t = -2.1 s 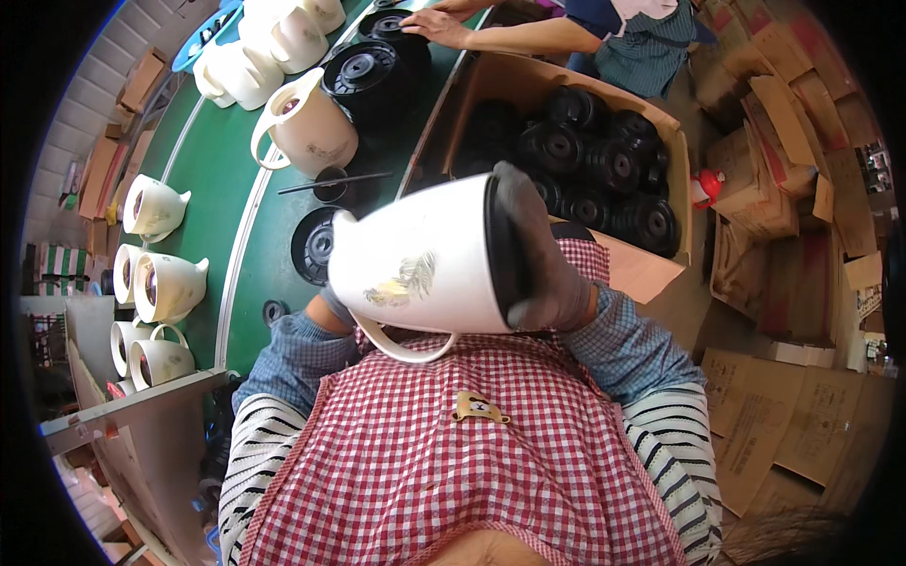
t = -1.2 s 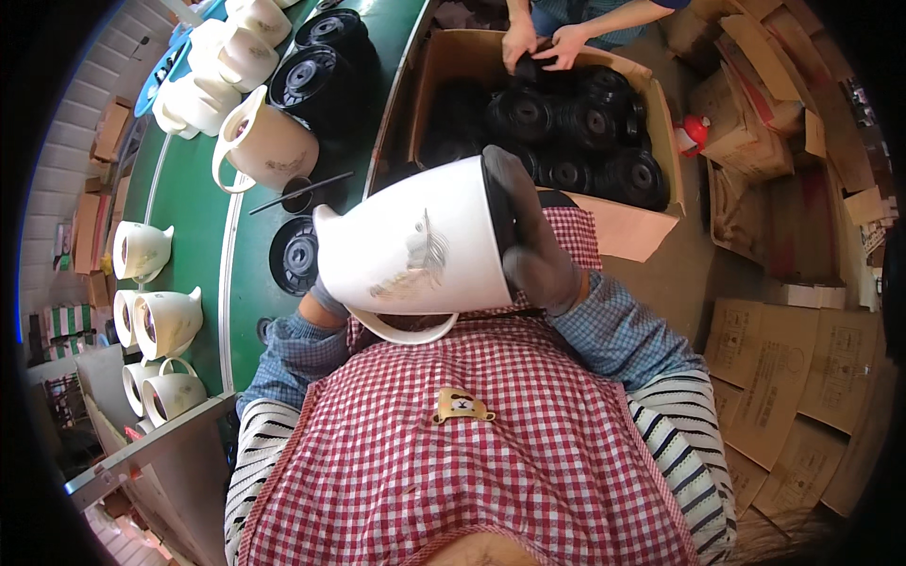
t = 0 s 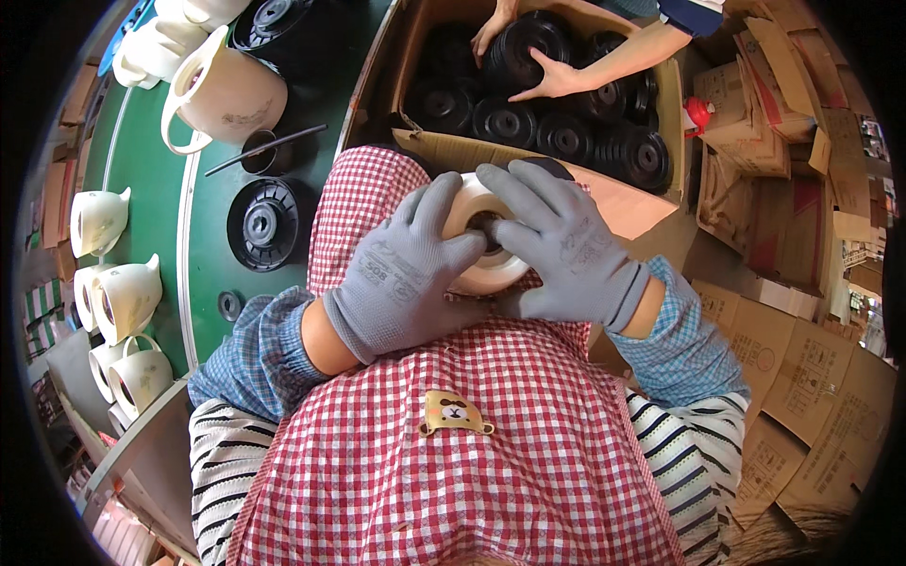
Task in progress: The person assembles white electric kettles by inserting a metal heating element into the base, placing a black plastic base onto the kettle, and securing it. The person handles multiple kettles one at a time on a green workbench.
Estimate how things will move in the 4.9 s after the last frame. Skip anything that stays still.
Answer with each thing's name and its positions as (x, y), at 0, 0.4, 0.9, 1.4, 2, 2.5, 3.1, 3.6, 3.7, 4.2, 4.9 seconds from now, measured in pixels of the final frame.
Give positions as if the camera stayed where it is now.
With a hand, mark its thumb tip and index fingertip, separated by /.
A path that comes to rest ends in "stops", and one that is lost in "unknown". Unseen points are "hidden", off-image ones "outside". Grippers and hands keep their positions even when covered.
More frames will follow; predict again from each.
white kettle with floral print: (481, 238) (482, 242) (474, 236) (466, 242) (444, 161) (470, 243) (483, 235) stops
metal T-handle socket wrench: (265, 151) (265, 151) (265, 151) (265, 151) (265, 151) (264, 153) (363, 82) (519, 172) (523, 181) (505, 191) (513, 200)
left hand: (471, 298)/(485, 235) (474, 291)/(479, 253) (443, 289)/(412, 188) (427, 283)/(404, 192) (382, 236)/(407, 197) (300, 137)/(299, 116) (329, 81)/(372, 49) (477, 149)/(495, 95) (431, 132)/(457, 72) (432, 154)/(433, 139) (456, 179)/(425, 182)
right hand: (509, 292)/(500, 233) (504, 282)/(502, 254) (496, 292)/(494, 169) (482, 294)/(471, 169) (546, 303)/(589, 181) (514, 210)/(504, 160) (483, 82)/outside (551, 165)/(527, 148) (547, 174)/(530, 159) (544, 196)/(523, 180) (550, 231)/(509, 161)

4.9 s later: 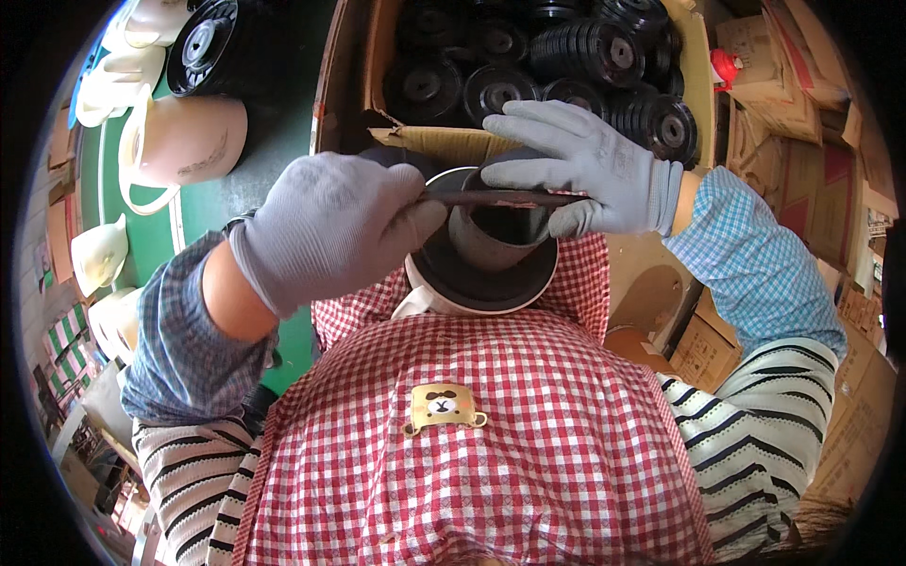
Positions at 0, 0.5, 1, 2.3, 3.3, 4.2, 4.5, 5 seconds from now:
white kettle with floral print: (478, 255) (478, 255) (478, 255) (478, 255) (171, 265) (199, 345) (218, 334) (244, 364)
metal T-handle socket wrench: (498, 219) (475, 206) (474, 182) (492, 165) (539, 123) (308, 134) (274, 166) (274, 166)
left hand: (426, 208)/(395, 211) (433, 120)/(443, 84) (575, 337)/(548, 310) (404, 114)/(414, 59) (211, 355)/(190, 314) (220, 399)/(220, 374) (237, 397)/(233, 374) (248, 412)/(258, 396)
right hand: (545, 249)/(494, 166) (557, 155)/(439, 87) (441, 118)/(423, 111) (538, 186)/(523, 174) (563, 147)/(559, 154) (333, 142)/(329, 107) (272, 149)/(268, 115) (202, 330)/(205, 296)

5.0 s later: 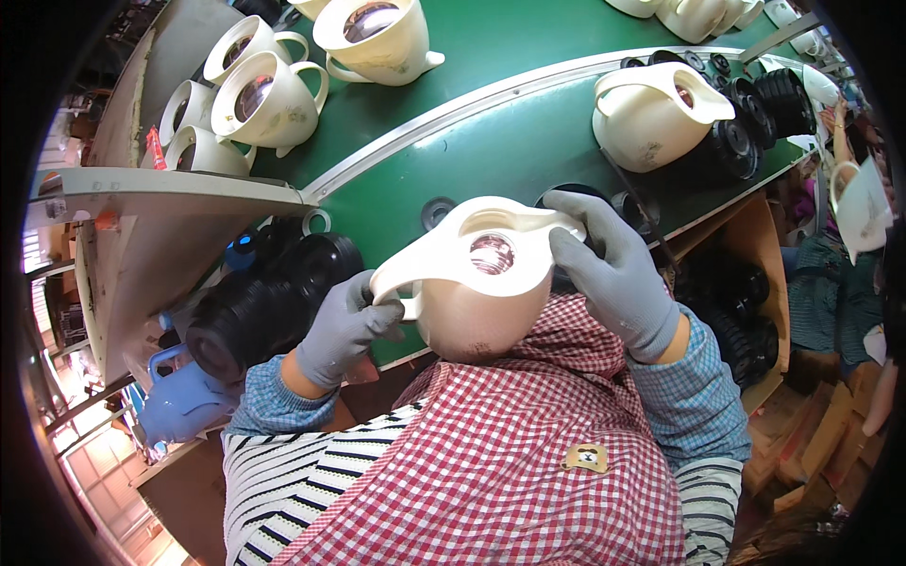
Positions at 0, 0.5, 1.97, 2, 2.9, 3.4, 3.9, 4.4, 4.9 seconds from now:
white kettle with floral print: (481, 279) (490, 291) (669, 424) (668, 425) (675, 423) (685, 455) outside outside outside
left hand: (404, 305)/(403, 291) (397, 322)/(417, 291) (631, 438)/(666, 426) (631, 438)/(666, 427) (623, 441)/(677, 375) (660, 350)/(736, 304) outside outside (580, 76)/(577, 111)
right hand: (557, 236)/(553, 202) (536, 348)/(530, 233) (650, 449)/(662, 431) (650, 450)/(661, 432) (624, 436)/(716, 425) (628, 474)/(734, 440) (700, 342)/(722, 298) (686, 358)/(706, 329) (620, 226)/(639, 196)

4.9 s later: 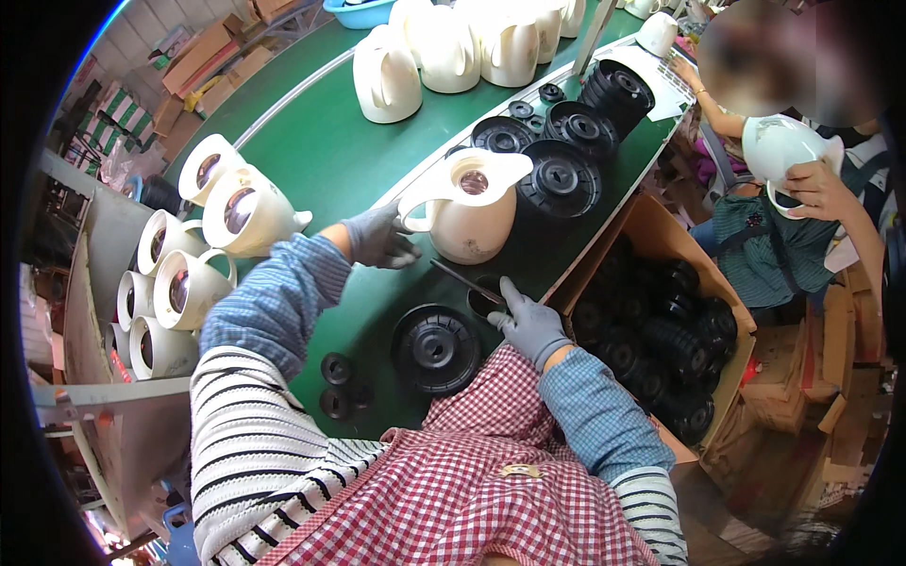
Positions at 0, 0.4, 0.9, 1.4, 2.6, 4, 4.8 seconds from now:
metal T-handle socket wrench: (486, 296) (646, 395) (704, 467) (637, 451) hidden (656, 414) (626, 375)
white kettle with floral print: (470, 207) (443, 202) (586, 426) (626, 485) hidden (592, 445) (341, 92)
left hand: (408, 199)/(419, 230) (421, 269)/(409, 222) (540, 432)/(553, 407) (648, 426)/(668, 404) (644, 496)/(659, 481) (502, 430)/(528, 419) (338, 96)/(330, 105)
right hand: (494, 316)/(505, 278) (655, 415)/(675, 388) (711, 481)/(725, 454) (654, 458)/(655, 429) (700, 442)/(662, 389) (674, 417)/(651, 426) (644, 391)/(643, 376)

